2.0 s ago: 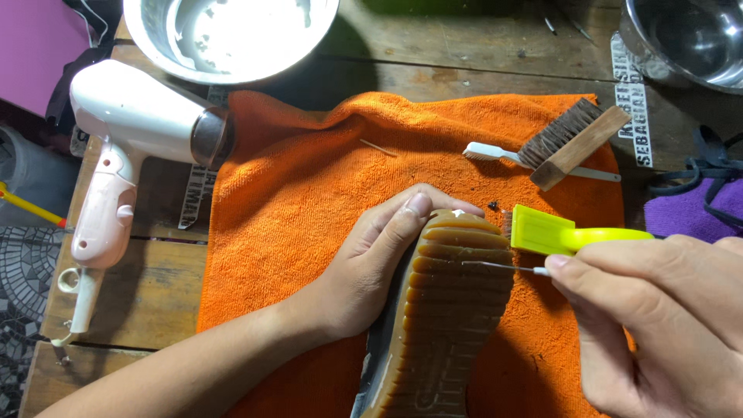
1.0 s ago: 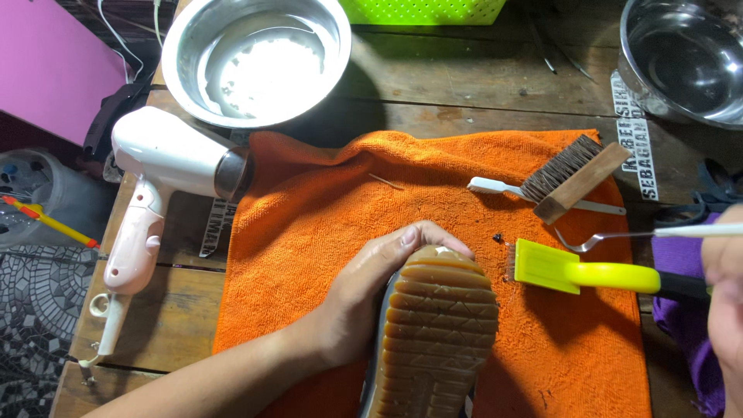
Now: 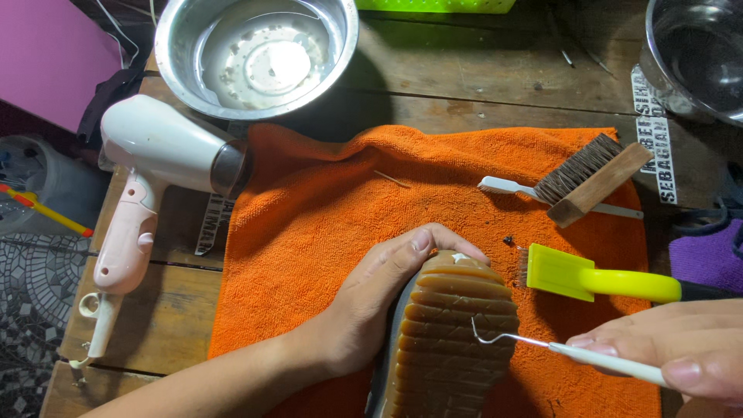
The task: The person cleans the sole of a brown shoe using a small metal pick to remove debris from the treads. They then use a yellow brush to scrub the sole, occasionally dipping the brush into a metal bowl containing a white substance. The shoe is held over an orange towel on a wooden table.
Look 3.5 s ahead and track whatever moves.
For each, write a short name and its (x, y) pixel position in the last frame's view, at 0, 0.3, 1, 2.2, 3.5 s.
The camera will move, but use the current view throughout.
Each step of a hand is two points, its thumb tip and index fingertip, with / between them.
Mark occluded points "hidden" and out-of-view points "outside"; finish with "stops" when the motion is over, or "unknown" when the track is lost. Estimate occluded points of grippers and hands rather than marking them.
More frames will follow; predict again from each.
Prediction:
shoe with brown rubber sole: (447, 339) (447, 339) (447, 339) (445, 346) (449, 370)
metal pick with white handle: (609, 363) (613, 357) (617, 339) (659, 339) (611, 314)
right hand: outside/(680, 375) outside/(683, 360) (735, 375)/(670, 377) outside/(730, 295) (664, 348)/(588, 318)

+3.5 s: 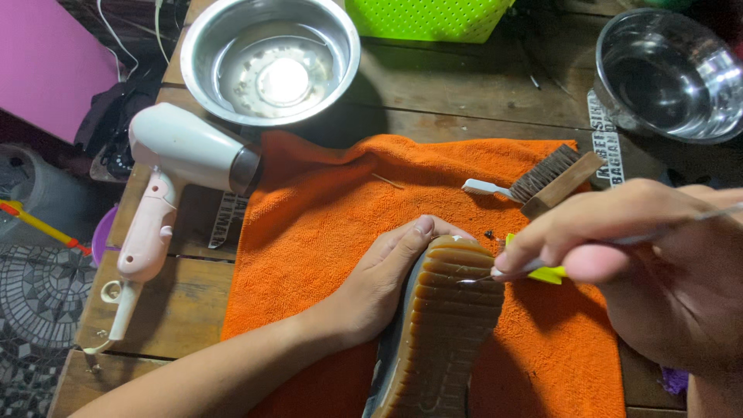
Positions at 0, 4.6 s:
left hand: (430, 221)/(473, 251) (416, 219)/(456, 241)

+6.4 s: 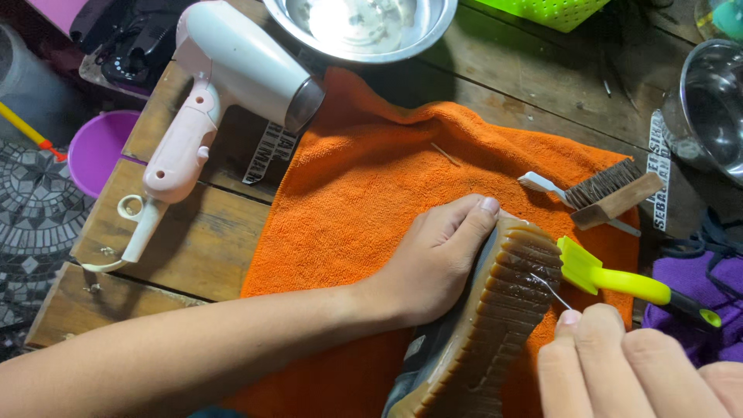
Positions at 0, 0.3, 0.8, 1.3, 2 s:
shoe with brown rubber sole: (488, 323) (488, 323) (490, 323) (501, 319) (498, 309)
metal pick with white handle: (564, 304) (565, 305) (579, 302) (619, 298) (562, 281)
left hand: (497, 200)/(495, 244) (497, 201)/(494, 244) (505, 206)/(529, 238) (509, 206)/(534, 237) (495, 196)/(528, 233)
right hand: (574, 301)/(582, 361) (568, 390)/(573, 321) (637, 327)/(586, 306) (627, 293)/(631, 303) (605, 281)/(582, 291)

